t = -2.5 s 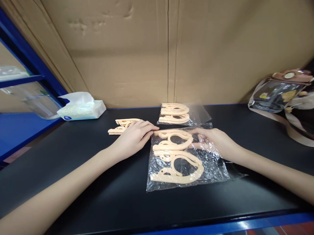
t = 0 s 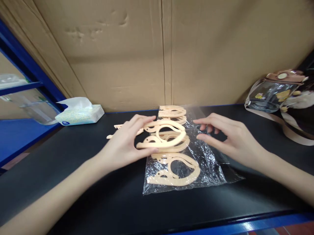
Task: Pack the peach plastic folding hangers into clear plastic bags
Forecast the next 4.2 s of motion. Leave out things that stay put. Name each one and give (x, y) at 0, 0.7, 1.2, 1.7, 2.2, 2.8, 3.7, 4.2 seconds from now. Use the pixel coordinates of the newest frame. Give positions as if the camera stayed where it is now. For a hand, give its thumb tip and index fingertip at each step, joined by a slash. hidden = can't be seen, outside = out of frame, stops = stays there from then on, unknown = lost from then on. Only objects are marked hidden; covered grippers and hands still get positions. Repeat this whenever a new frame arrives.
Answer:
peach folding hanger: (163, 134) (179, 147) (179, 149) (180, 152) (227, 131) (211, 155) (190, 165) (177, 168)
left hand: (159, 148)/(157, 119) (174, 166)/(173, 132) (172, 165)/(174, 132) (175, 169)/(177, 137) (149, 178)/(161, 132) (150, 186)/(162, 137) (149, 182)/(162, 138) (149, 182)/(162, 138)
right hand: (199, 136)/(194, 125) (191, 142)/(185, 129) (192, 145)/(185, 136) (189, 172)/(176, 140) (231, 142)/(215, 113) (226, 170)/(200, 140) (216, 173)/(189, 132) (204, 176)/(180, 136)

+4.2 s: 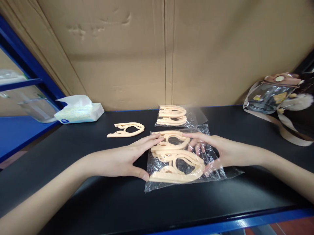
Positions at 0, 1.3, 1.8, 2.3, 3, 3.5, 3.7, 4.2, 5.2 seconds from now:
peach folding hanger: (127, 130) (127, 130) (127, 130) (127, 124) (181, 150) (193, 142) (217, 123) (218, 139) (179, 148)
left hand: (151, 179)/(164, 137) (147, 178)/(162, 136) (128, 137)/(128, 115) (128, 130)/(124, 117) (181, 170)/(180, 135) (174, 163)/(173, 128) (163, 157)/(165, 126) unknown
right hand: (204, 174)/(182, 135) (198, 174)/(178, 138) (202, 172)/(182, 134) (206, 134)/(198, 116) (192, 168)/(180, 136) (198, 159)/(188, 124) (219, 135)/(211, 103) (227, 150)/(206, 120) (200, 152)/(187, 125)

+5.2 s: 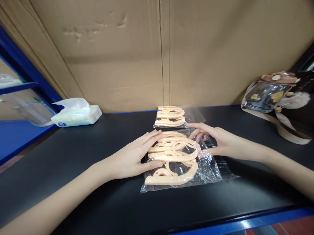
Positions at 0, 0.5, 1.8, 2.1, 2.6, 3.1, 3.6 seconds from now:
left hand: (160, 165)/(163, 134) (161, 164)/(164, 135) (211, 183)/(204, 137) (204, 175)/(211, 164) (206, 191)/(199, 187) (198, 180)/(186, 136) (199, 176)/(180, 130)
right hand: (198, 154)/(185, 126) (193, 150)/(184, 126) (199, 129)/(191, 115) (194, 148)/(184, 121) (190, 151)/(177, 137) (192, 139)/(188, 133) (190, 139)/(191, 144)

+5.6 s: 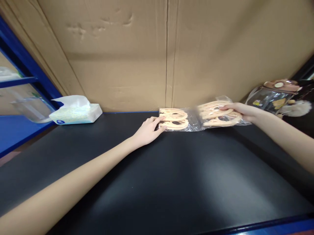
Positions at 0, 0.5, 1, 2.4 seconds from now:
clear plastic bag of peach hangers: hidden (193, 114) (175, 115) (178, 115)
left hand: (166, 126)/(166, 119) (165, 125)/(165, 119) (165, 122)/(161, 114) (179, 160)/(177, 138)

